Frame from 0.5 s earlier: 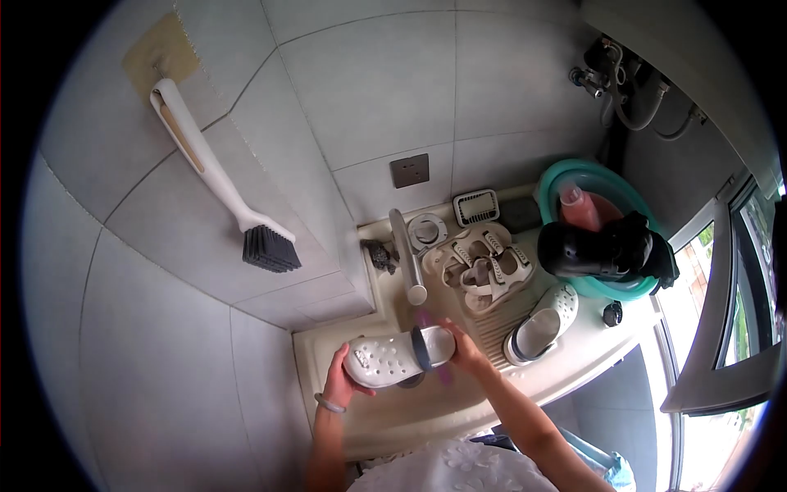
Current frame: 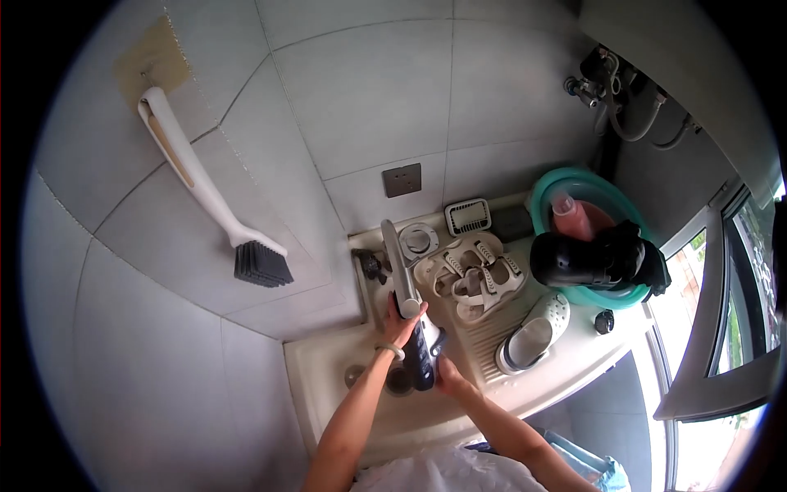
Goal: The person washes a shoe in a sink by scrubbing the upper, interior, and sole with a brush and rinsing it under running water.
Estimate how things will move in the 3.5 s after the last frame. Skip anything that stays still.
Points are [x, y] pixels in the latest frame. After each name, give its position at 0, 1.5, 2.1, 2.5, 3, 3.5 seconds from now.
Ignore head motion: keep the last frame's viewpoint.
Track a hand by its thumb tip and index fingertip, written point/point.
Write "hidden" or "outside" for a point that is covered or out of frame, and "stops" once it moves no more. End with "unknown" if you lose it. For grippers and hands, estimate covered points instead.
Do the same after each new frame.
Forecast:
left hand: [421, 308]/[395, 297] [400, 331]/[397, 324] [408, 333]/[401, 325] [408, 330]/[403, 323] [390, 327]/[410, 326] [407, 356]/[409, 348]
right hand: [432, 352]/[418, 361] [415, 253]/[418, 273] [415, 255]/[418, 276] [415, 262]/[419, 283] [450, 321]/[428, 324] [432, 330]/[418, 332]

